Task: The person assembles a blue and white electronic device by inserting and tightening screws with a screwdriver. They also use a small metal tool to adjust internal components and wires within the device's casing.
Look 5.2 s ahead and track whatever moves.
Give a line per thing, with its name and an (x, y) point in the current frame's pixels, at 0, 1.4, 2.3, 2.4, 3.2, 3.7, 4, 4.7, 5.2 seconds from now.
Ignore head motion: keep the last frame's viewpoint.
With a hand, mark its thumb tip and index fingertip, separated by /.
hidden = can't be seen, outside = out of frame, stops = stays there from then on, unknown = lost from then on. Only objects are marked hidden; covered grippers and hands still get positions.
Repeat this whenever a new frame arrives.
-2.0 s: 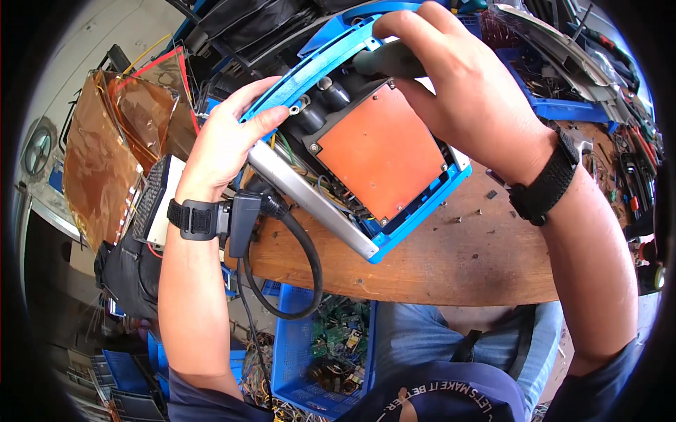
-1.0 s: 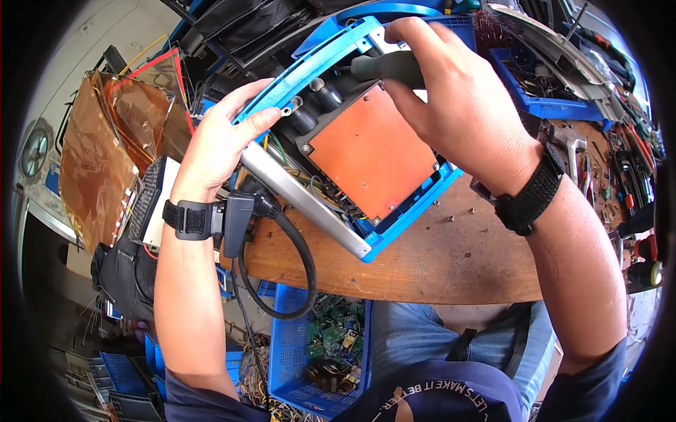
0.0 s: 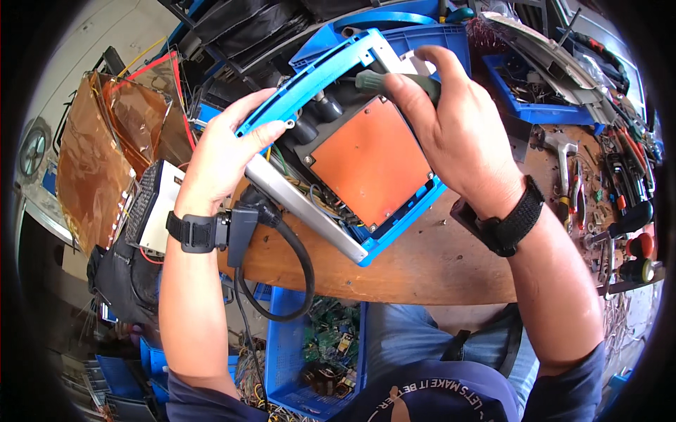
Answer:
blue and white electronic device: (340, 154) (356, 154) (301, 172) (302, 174) (365, 176) (396, 185) (401, 186) (416, 189) (386, 182)
green-handled screwdriver: (380, 82) (474, 127) (495, 130) (500, 131) hidden hidden hidden hidden hidden
left hand: (287, 124)/(276, 94) (311, 152)/(286, 124) (369, 249)/(356, 185) (363, 243)/(357, 182) (443, 337)/(446, 262) (472, 372)/(495, 305) (479, 370)/(501, 303) (490, 387)/(513, 315) (466, 359)/(482, 286)
right hand: (400, 101)/(421, 62) (511, 130)/(494, 121) (530, 132)/(510, 122) (533, 130)/(512, 122) (579, 164)/(544, 161) (595, 193)/(560, 179) (590, 196)/(557, 180) (578, 202)/(547, 193) (570, 204)/(543, 196)

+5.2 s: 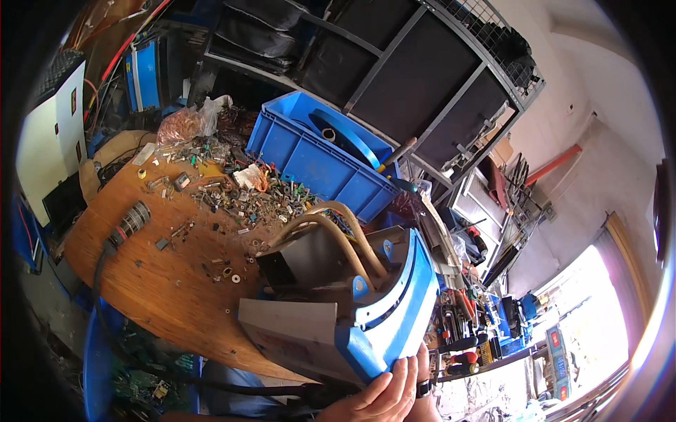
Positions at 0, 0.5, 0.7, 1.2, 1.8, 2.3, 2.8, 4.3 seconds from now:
blue and white electronic device: (344, 302) (343, 270) (349, 282) (350, 292) (319, 275) (295, 253) (287, 240) (291, 248)
green-handled screwdriver: hidden (387, 321) (381, 325) (391, 353) (371, 369) (383, 336) (372, 298) hidden
left hand: (401, 404)/(412, 369) (322, 343)/(343, 316) (321, 335)/(344, 308) (315, 317)/(331, 273) (295, 281)/(305, 224) (279, 226)/(259, 171) (266, 206)/(253, 166) (270, 209)/(249, 166)
right hand: (419, 333)/(399, 325) (411, 335)/(396, 330) (410, 338)/(393, 333) (417, 367)/(400, 360) (384, 383)/(384, 361) (388, 349)/(393, 325) (370, 310)/(375, 299) (333, 296)/(333, 278)

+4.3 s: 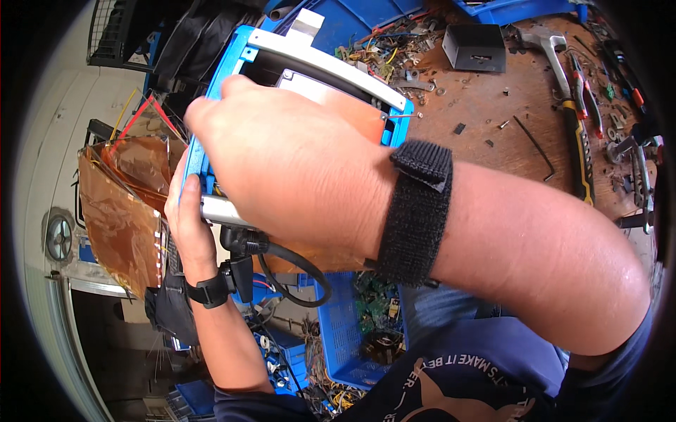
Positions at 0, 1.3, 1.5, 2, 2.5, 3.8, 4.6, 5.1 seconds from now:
right hand: (249, 182)/(239, 165) (277, 201)/(266, 178) (277, 195)/(245, 167) (258, 163)/(234, 135) (247, 149)/(244, 120) (241, 184)/(244, 141) (250, 156)/(240, 118) (237, 170)/(236, 127)

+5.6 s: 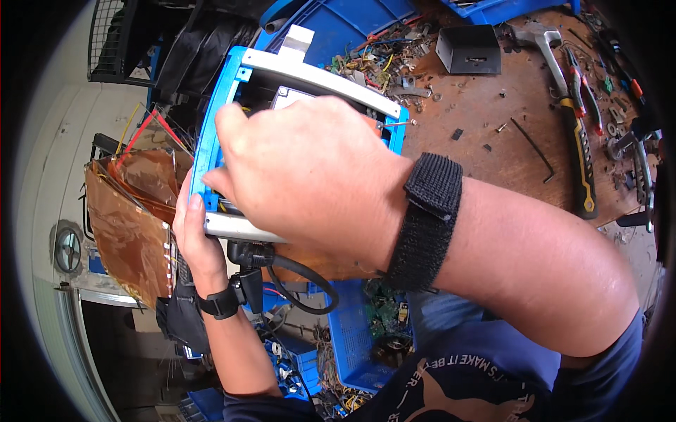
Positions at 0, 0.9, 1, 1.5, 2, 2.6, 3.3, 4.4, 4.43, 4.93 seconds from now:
green-handled screwdriver: hidden hidden (223, 174) (225, 175) hidden hidden (235, 164) (232, 164) (236, 159) (279, 160)
right hand: (261, 198)/(259, 157) (250, 189)/(248, 154) (244, 179)/(242, 142) (241, 182)/(238, 145) (248, 195)/(248, 154) (248, 192)/(253, 157) (247, 162)/(255, 131) (254, 176)/(262, 140) (252, 176)/(260, 142) (305, 172)/(311, 142)

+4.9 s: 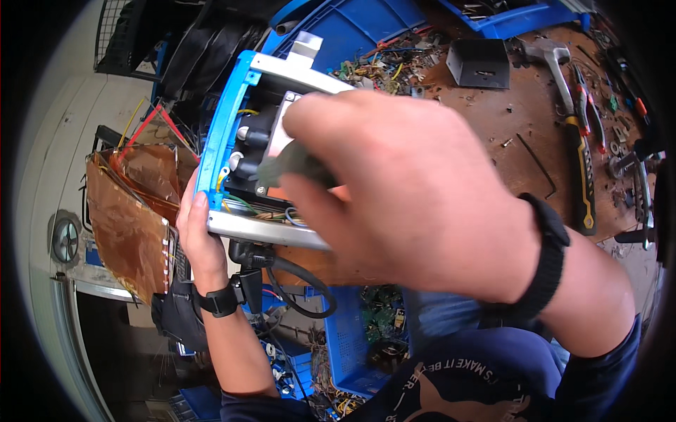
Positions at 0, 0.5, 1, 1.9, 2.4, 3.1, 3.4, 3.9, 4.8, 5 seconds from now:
blue and white electronic device: (296, 153) (299, 155) (295, 157) (290, 161) (304, 154) (314, 149) (313, 152) (297, 158) (304, 161) (302, 163)
green-handled screwdriver: (289, 167) (475, 95) (498, 142) (499, 150) stops
left hand: (196, 193)/(202, 166) (210, 192)/(210, 164) (213, 191)/(213, 166) (251, 207)/(221, 174) (267, 216)/(224, 177) (251, 222)/(218, 177) (248, 223)/(218, 178) (183, 226)/(187, 192) (240, 180)/(250, 172) (229, 181)/(243, 178)
right hand: (318, 181)/(325, 152) (514, 112)/(516, 74) (523, 176)/(527, 149) (340, 223)/(301, 182) (322, 209)/(302, 176) (316, 216)/(297, 178) (318, 216)/(297, 178) (312, 218)/(295, 178) (269, 151)/(289, 168) (259, 152)/(285, 167)

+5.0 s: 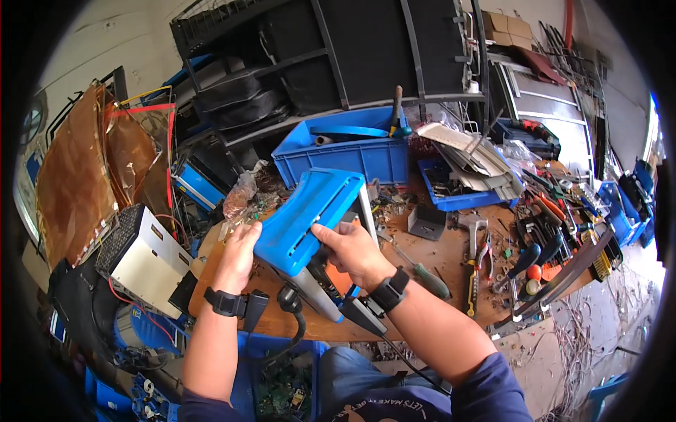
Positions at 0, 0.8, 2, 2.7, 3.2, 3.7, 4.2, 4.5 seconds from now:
blue and white electronic device: (319, 241) (327, 242) (305, 238) (306, 239) (307, 244) stops
left hand: (253, 224)/(258, 228) (300, 262)/(273, 229) (265, 236)/(247, 215) (259, 232)/(245, 211) (259, 231)/(251, 207) (258, 230)/(248, 208) (272, 241)/(256, 215) (271, 238)/(257, 213)
right hand: (313, 223)/(317, 238) (409, 355)/(413, 343) (415, 361)/(417, 346) (415, 368)/(418, 353) (416, 357)/(419, 348) (429, 327)/(435, 324) (436, 324)/(436, 319) (434, 324)/(437, 322)

